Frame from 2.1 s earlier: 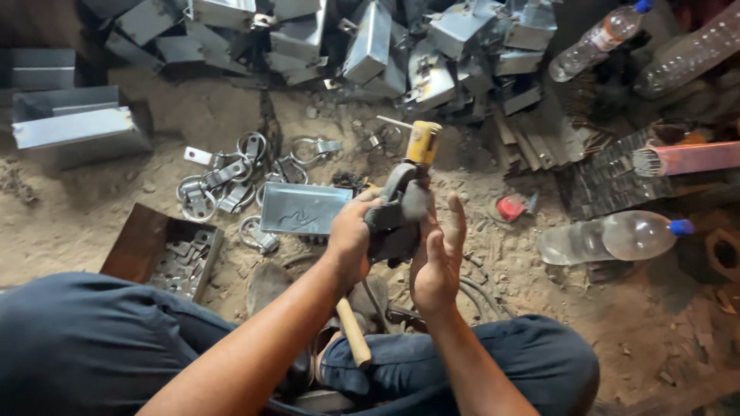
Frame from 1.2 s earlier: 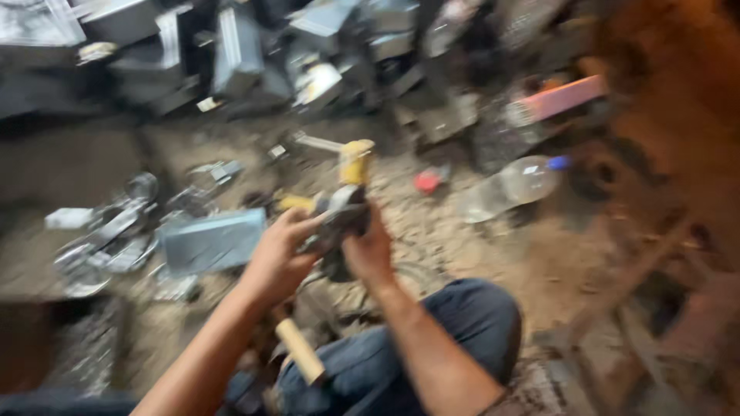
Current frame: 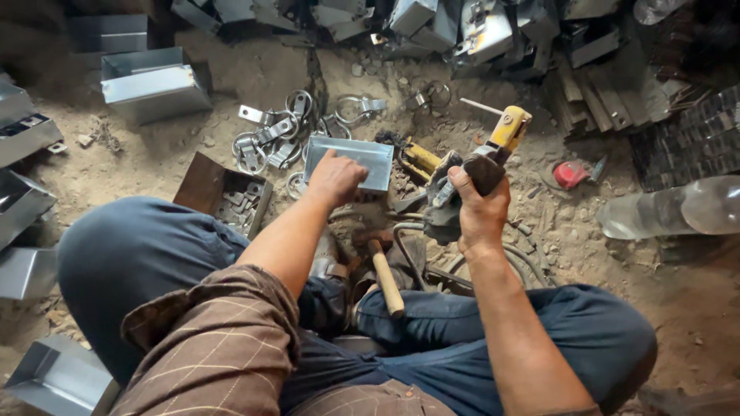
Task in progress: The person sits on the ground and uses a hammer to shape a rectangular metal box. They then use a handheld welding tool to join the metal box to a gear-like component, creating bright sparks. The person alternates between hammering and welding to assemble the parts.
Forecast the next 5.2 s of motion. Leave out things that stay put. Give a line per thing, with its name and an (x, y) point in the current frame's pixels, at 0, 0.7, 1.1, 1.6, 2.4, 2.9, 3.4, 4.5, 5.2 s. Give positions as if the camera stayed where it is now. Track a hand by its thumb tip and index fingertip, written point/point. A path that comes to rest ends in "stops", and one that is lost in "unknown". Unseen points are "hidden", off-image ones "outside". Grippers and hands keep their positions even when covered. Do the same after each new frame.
yellow welding electrode holder wrapped in a glove: (483, 171) (463, 179) (458, 178) (467, 182) (439, 200) stops
rectangular metal box: (349, 164) (354, 131) (361, 142) (363, 138) (383, 143) stops
left hand: (352, 187)/(356, 185) (363, 124)/(368, 127) (367, 163)/(376, 130) (352, 134)/(367, 125) (370, 161)/(378, 135) stops
right hand: (453, 171)/(473, 164) (433, 187)/(453, 179) (431, 186)/(454, 179) (440, 187)/(462, 180) (418, 200)/(431, 200) (416, 198)/(430, 198) (415, 199)/(431, 199) (413, 198)/(427, 200) (418, 197)/(433, 197)

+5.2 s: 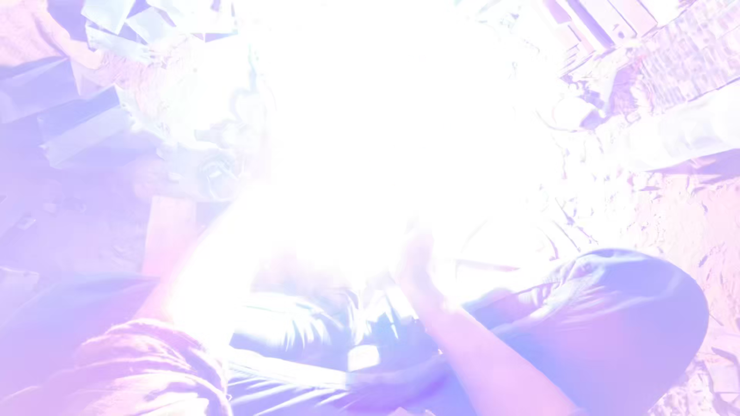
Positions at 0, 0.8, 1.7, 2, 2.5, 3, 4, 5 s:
yellow welding electrode holder wrapped in a glove: (401, 207) (401, 206) (411, 213) (411, 214) (408, 213) (409, 214) (414, 221) (407, 219)
left hand: (328, 174)/(326, 144) (326, 173)/(325, 144) (327, 174)/(329, 147) (326, 178)/(333, 137) (322, 169)/(320, 121) (318, 168)/(318, 121) (316, 169)/(317, 125) (310, 166)/(311, 122)
right hand: (380, 212)/(401, 204) (377, 216)/(393, 203) (385, 219)/(399, 213) (385, 221)/(404, 214) (382, 220)/(402, 211) (383, 221)/(404, 213) (387, 227)/(400, 220) (384, 234)/(395, 219)

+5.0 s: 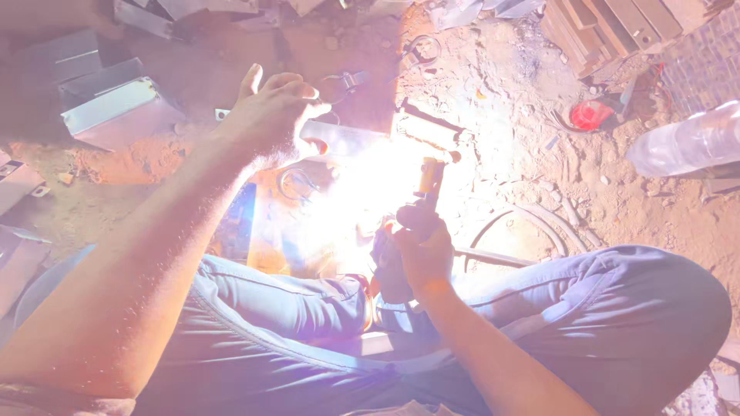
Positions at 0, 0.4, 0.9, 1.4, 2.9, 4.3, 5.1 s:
yellow welding electrode holder wrapped in a glove: (419, 215) (436, 210) (444, 204) (440, 193) (464, 196) (454, 195) (458, 191)
rectangular metal box: (341, 141) (346, 140) (348, 145) (340, 153) (346, 86) (347, 114) (354, 122)
left hand: (322, 154)/(325, 108) (324, 153)/(329, 108) (326, 161)/(334, 121) (327, 183)/(343, 119) (329, 148)/(289, 53) (323, 174)/(297, 78) (318, 179)/(305, 92)
right hand: (394, 229)/(407, 213) (407, 214)/(419, 210) (420, 207)/(426, 204) (425, 193)/(426, 188) (460, 185)/(455, 184) (445, 184)/(439, 182) (448, 184)/(444, 182)

